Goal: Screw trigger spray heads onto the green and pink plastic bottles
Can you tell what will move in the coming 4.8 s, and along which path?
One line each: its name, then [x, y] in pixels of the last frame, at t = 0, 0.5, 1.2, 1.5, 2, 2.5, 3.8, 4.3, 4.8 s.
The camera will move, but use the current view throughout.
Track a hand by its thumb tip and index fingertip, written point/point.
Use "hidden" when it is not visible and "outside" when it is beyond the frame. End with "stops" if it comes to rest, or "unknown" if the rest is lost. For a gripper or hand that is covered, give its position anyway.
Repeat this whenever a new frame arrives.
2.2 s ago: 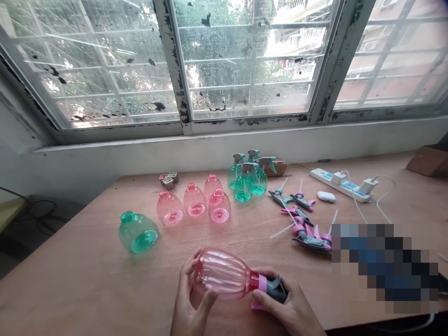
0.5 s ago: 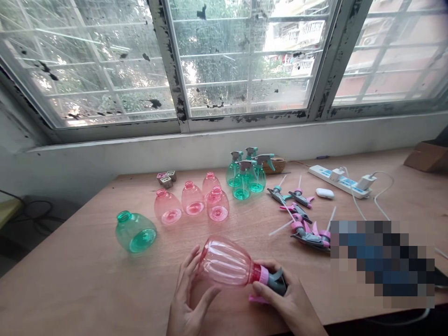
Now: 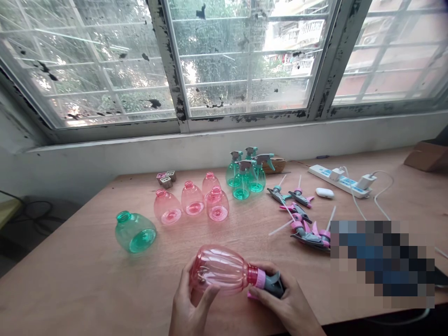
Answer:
left hand: [214, 278]/[200, 256] [214, 281]/[199, 258] [210, 279]/[199, 254] [216, 288]/[198, 254] [215, 286]/[198, 254] stops
right hand: [251, 289]/[249, 270] [254, 284]/[251, 270] [254, 286]/[252, 270] [255, 286]/[252, 271] [255, 286]/[253, 272] [253, 287]/[251, 273] [255, 284]/[253, 271] stops

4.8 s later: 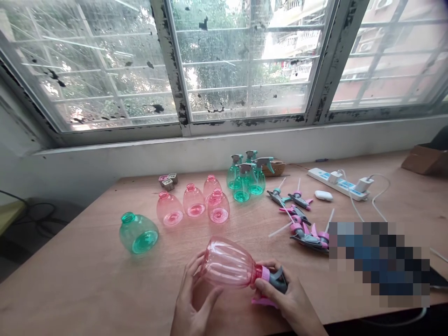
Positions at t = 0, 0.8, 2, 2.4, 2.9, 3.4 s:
pink plastic bottle: [230, 263] [229, 262] [229, 265] [228, 271] [225, 299] [242, 251]
pink and grey trigger spray head: [277, 279] [275, 280] [274, 284] [275, 285] [288, 320] [291, 247]
left hand: [217, 284]/[204, 257] [214, 281]/[204, 257] [220, 296]/[202, 258] [214, 299]/[202, 271] [202, 310]/[198, 269] [194, 284]/[200, 254]
right hand: [257, 280]/[255, 270] [256, 282]/[254, 270] [254, 287]/[253, 286] [257, 287]/[252, 290] [269, 318]/[257, 306] [293, 250]/[286, 245]

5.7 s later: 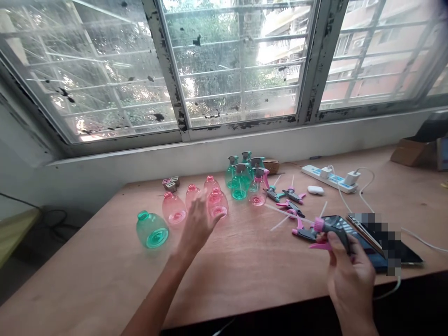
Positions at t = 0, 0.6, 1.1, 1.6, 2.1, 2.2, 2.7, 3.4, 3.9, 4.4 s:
pink plastic bottle: [218, 204] [233, 230] [225, 256] [221, 256] [222, 253] [223, 254] [222, 253] [220, 258] [223, 252] [222, 254]
pink and grey trigger spray head: hidden [320, 240] [307, 247] [262, 261] [261, 258] [260, 259] [262, 263] [261, 266] stops
left hand: [223, 214]/[210, 191] [241, 236]/[231, 217] [231, 260]/[220, 242] [216, 263]/[196, 246] [215, 258]/[203, 246] [215, 259]/[203, 247] [222, 264]/[204, 246] [220, 260]/[201, 247] stops

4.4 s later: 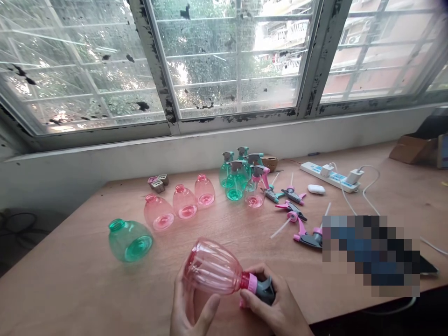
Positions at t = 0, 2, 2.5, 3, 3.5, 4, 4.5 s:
pink and grey trigger spray head: [263, 288] [268, 278] [266, 285] stops
right hand: [241, 291]/[242, 282] [250, 279]/[248, 275] [247, 287]/[247, 277] [246, 289]/[247, 277] stops

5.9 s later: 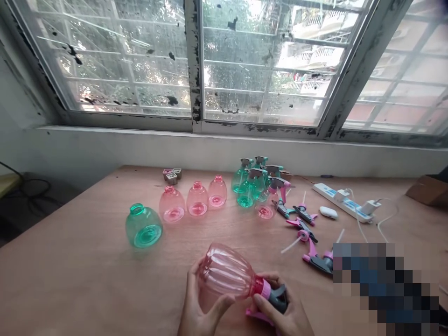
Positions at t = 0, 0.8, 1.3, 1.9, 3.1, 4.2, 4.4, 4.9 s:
left hand: [229, 289]/[207, 258] [228, 289]/[209, 254] [227, 289]/[209, 254] [230, 296]/[205, 258] [227, 288]/[207, 254] [232, 287]/[210, 255] [235, 293]/[208, 255] [239, 292]/[210, 252]

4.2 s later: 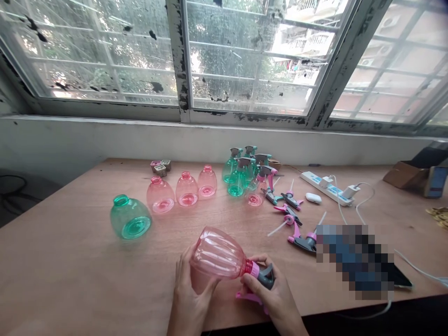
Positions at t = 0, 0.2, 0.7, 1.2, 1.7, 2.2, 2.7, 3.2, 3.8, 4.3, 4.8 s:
left hand: [219, 270]/[197, 243] [221, 275]/[196, 243] [225, 274]/[198, 240] [222, 271]/[197, 240] [222, 275]/[200, 241] [222, 275]/[199, 241] [223, 275]/[199, 241] [215, 271]/[197, 242] [208, 266]/[197, 242] [211, 269]/[198, 244] [213, 272]/[198, 250]
right hand: [245, 274]/[248, 267] [243, 278]/[247, 268] [246, 275]/[248, 264] [248, 272]/[250, 264] [248, 274]/[250, 265] [249, 274]/[250, 266] [249, 273]/[250, 267] [249, 276]/[250, 269] [250, 275]/[250, 273] [251, 275]/[252, 274] [250, 277]/[252, 277]

